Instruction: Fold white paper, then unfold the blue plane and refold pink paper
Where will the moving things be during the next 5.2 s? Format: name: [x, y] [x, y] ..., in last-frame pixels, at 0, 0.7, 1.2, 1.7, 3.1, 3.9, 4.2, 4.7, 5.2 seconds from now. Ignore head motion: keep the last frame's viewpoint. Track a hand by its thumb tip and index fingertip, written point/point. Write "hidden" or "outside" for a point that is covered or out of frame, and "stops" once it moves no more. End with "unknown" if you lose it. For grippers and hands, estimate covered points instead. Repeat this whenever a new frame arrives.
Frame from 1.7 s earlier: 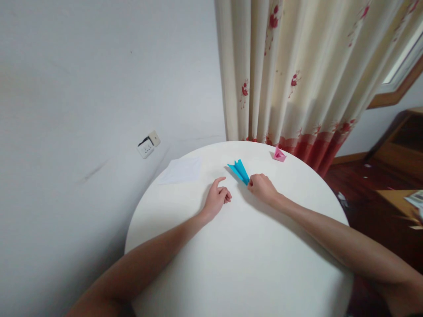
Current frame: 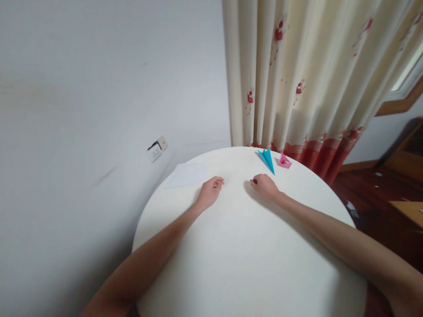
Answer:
white paper sheet: [186, 175] [199, 178] [236, 203] [236, 206] [236, 203] [237, 204] [236, 204] [238, 201] [239, 198]
left hand: [221, 184]/[225, 182] [208, 187]/[205, 181] [234, 196]/[236, 187] [228, 198]/[226, 185] [237, 212]/[236, 189] [236, 209]/[238, 192] [233, 204]/[240, 194] [232, 198]/[236, 198] [229, 191]/[233, 191]
right hand: [252, 181]/[255, 186] [250, 190]/[251, 197] [246, 193]/[241, 184] [243, 198]/[242, 185] [239, 206]/[237, 188] [240, 203]/[239, 193] [241, 204]/[237, 190] [245, 201]/[240, 192] [249, 190]/[246, 191]

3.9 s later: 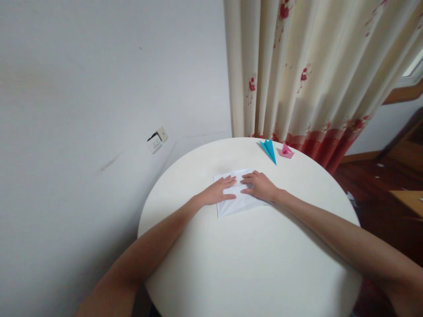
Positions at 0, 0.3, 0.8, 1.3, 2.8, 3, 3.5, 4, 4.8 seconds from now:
white paper sheet: [238, 192] [237, 192] [239, 190] [240, 186] [238, 180] [238, 181] [240, 192] [236, 175] [240, 174]
left hand: [237, 198]/[239, 181] [234, 192]/[240, 184] [232, 187]/[236, 188] [230, 180]/[234, 181] [228, 178]/[230, 179] [230, 180]/[232, 181] [233, 191]/[236, 191] [227, 175]/[228, 177] [229, 176]/[230, 176]
right hand: [241, 192]/[240, 183] [242, 192]/[238, 180] [245, 190]/[241, 181] [249, 179]/[247, 180] [256, 169]/[251, 171] [255, 170]/[250, 172] [249, 176]/[245, 177] [256, 161]/[259, 151] [245, 171]/[241, 175]

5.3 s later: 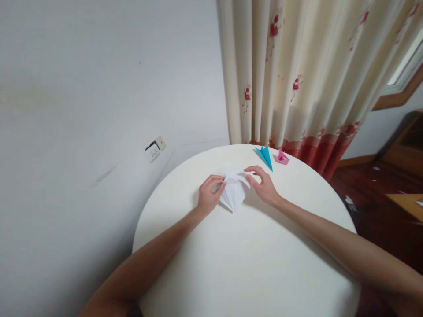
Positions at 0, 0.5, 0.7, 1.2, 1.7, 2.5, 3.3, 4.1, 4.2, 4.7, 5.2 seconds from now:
white paper sheet: [234, 190] [233, 196] [235, 200] [234, 208] [232, 206] [234, 188] [234, 180] [236, 184] [233, 193] [233, 202] [242, 209]
left hand: [225, 183]/[226, 184] [231, 187]/[225, 175] [232, 188]/[227, 174] [235, 192]/[232, 198] [231, 183]/[227, 196] [235, 191]/[234, 189] [236, 191]/[234, 199] [221, 178]/[220, 174] [224, 183]/[222, 175] [233, 198]/[232, 202] [240, 206]/[234, 211]
right hand: [246, 176]/[244, 172] [238, 189]/[236, 184] [238, 190]/[235, 183] [236, 193]/[241, 198] [235, 196]/[239, 200] [235, 196]/[241, 199] [236, 191]/[241, 200] [238, 194]/[246, 204] [239, 202]/[248, 210] [238, 204]/[244, 212] [239, 185]/[243, 193]

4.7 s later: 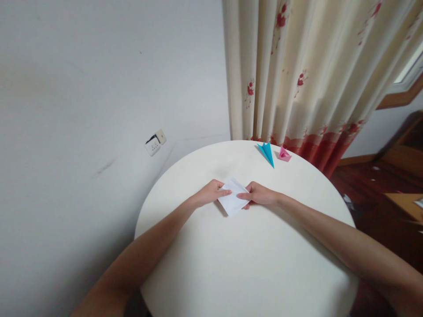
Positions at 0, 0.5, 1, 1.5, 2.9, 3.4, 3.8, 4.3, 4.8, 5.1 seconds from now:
white paper sheet: [233, 196] [242, 202] [236, 187] [235, 183] [231, 178] [234, 179] [236, 180] [236, 183] stops
left hand: [233, 192]/[232, 196] [240, 200]/[234, 205] [235, 183]/[234, 186] [233, 180]/[231, 185] [235, 185]/[231, 180] [238, 187]/[233, 182] [238, 189]/[234, 185] [236, 184]/[236, 186] stops
right hand: [238, 197]/[244, 206] [240, 179]/[243, 188] [240, 182]/[244, 189] [249, 168]/[252, 179] [251, 167]/[246, 176] [242, 178]/[243, 186] [258, 162]/[252, 170] [241, 179]/[240, 182] [240, 180]/[240, 183] [245, 173]/[247, 179]

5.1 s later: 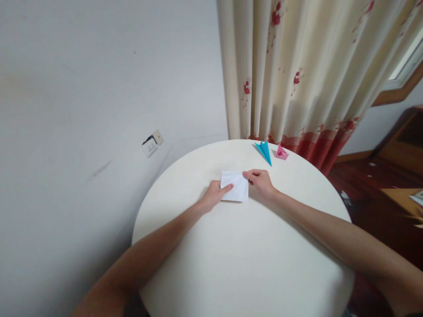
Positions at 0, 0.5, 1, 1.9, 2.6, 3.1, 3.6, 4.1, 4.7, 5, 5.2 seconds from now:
white paper sheet: [235, 186] [229, 180] [231, 183] [238, 195] [233, 185] [232, 197] [232, 189] stops
left hand: [235, 185]/[236, 185] [231, 180]/[230, 179] [235, 187]/[233, 180] [237, 189]/[235, 193] [231, 182]/[232, 184] [233, 186]/[234, 189] [231, 182]/[232, 184] [229, 179]/[231, 181] [228, 178]/[231, 182] [224, 174]/[228, 180] [223, 173]/[229, 181]
right hand: [243, 173]/[245, 178] [236, 182]/[237, 187] [236, 185]/[236, 186] [238, 179]/[241, 184] [238, 182]/[243, 185] [236, 189]/[238, 190] [237, 185]/[238, 186] [241, 178]/[242, 173] [239, 182]/[237, 181] [239, 184]/[232, 180] [241, 186]/[231, 182]

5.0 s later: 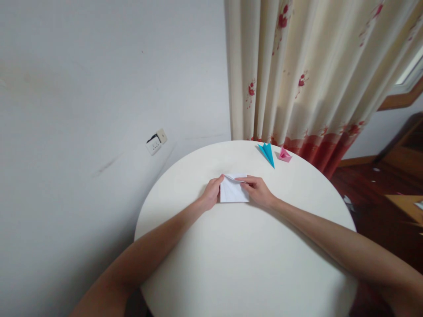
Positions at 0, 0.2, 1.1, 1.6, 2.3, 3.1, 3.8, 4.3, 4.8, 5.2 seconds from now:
white paper sheet: [234, 188] [234, 188] [234, 186] [236, 191] [238, 189] [235, 189] [234, 189] [239, 180] [238, 181] [236, 184]
left hand: [226, 175]/[230, 180] [226, 173]/[231, 181] [229, 177]/[232, 182] [234, 183]/[234, 185] [221, 172]/[225, 177] [232, 180]/[233, 182] [233, 181]/[233, 184] [229, 178]/[234, 179] [231, 182]/[237, 181] [236, 183]/[239, 182]
right hand: [242, 184]/[234, 180] [244, 187]/[233, 183] [237, 186]/[237, 186] [237, 188]/[237, 189] [238, 187]/[238, 187] [237, 185]/[237, 190] [236, 188]/[236, 191] [241, 180]/[241, 182] [240, 182]/[240, 184] [237, 185]/[239, 186]

